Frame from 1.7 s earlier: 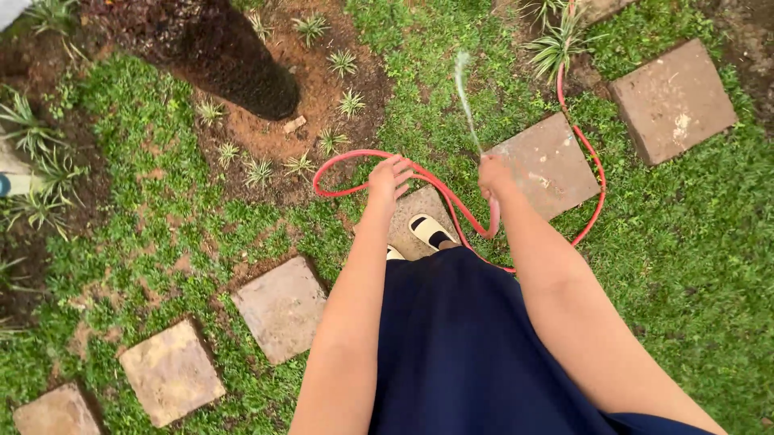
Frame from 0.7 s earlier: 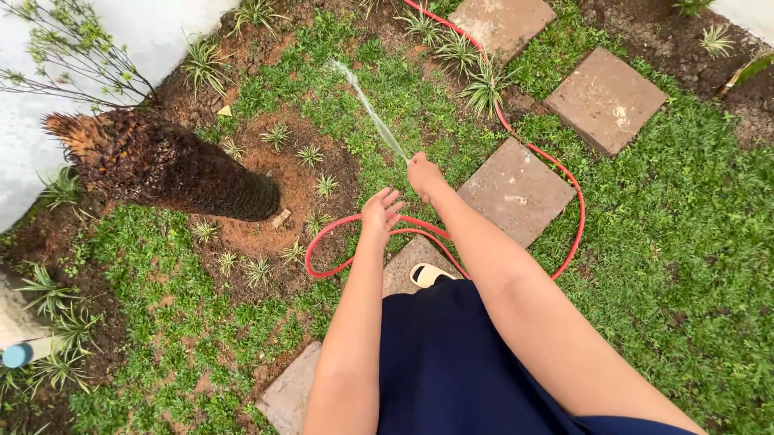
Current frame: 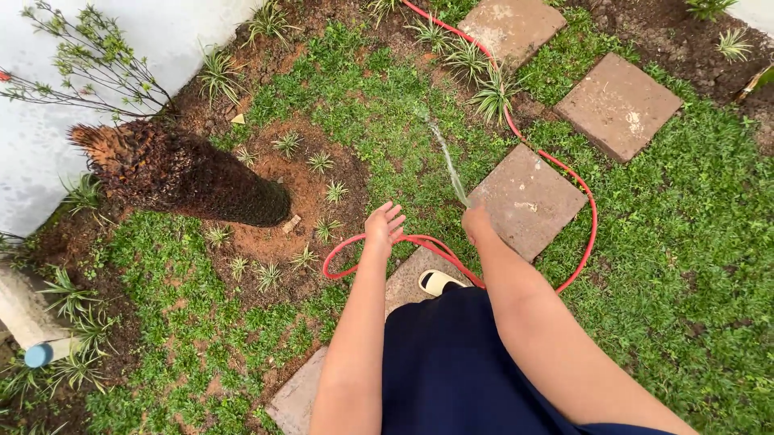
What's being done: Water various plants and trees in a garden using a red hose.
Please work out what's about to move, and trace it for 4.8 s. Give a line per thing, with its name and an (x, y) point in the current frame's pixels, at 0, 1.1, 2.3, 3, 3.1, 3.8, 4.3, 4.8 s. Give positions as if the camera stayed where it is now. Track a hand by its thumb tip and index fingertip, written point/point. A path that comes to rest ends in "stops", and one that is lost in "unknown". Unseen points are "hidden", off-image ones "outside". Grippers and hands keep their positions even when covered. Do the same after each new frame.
red garden hose: (443, 247) (482, 227) (590, 109) (642, 202) (637, 210) (596, 160) (591, 152) (584, 147)
left hand: (383, 208)/(392, 200) (434, 149)/(444, 148) (545, 47)/(554, 49) (656, 99)/(664, 106) (661, 107)/(668, 115) (555, 88)/(562, 94) (509, 74)/(516, 79) (469, 93)/(477, 95)
right hand: (467, 223)/(470, 224) (539, 144)/(541, 150) (636, 2)/(632, 14) (736, 167)/(760, 181) (717, 190)/(746, 204) (575, 149)/(581, 155) (542, 106)/(550, 109) (513, 101)/(517, 107)

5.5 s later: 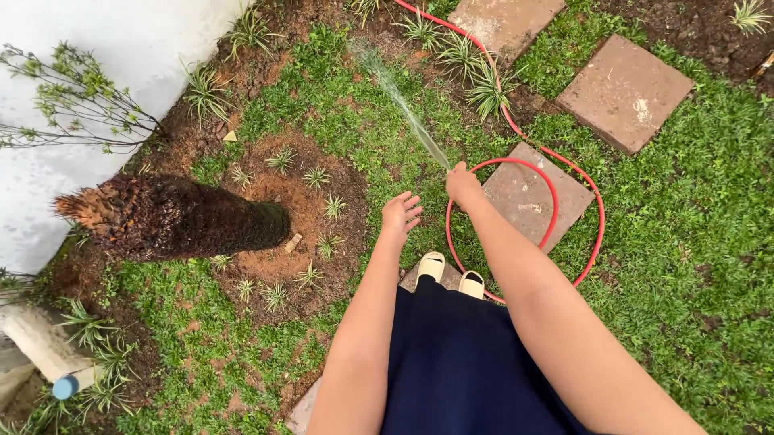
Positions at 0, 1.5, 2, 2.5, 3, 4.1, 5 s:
red garden hose: (555, 211) (551, 332) (623, 365) outside outside outside outside
left hand: (401, 197)/(411, 190) (587, 261)/(599, 267) (742, 405)/(724, 402) outside outside outside outside
right hand: (453, 168)/(460, 169) (693, 423)/(686, 429) outside outside outside outside outside

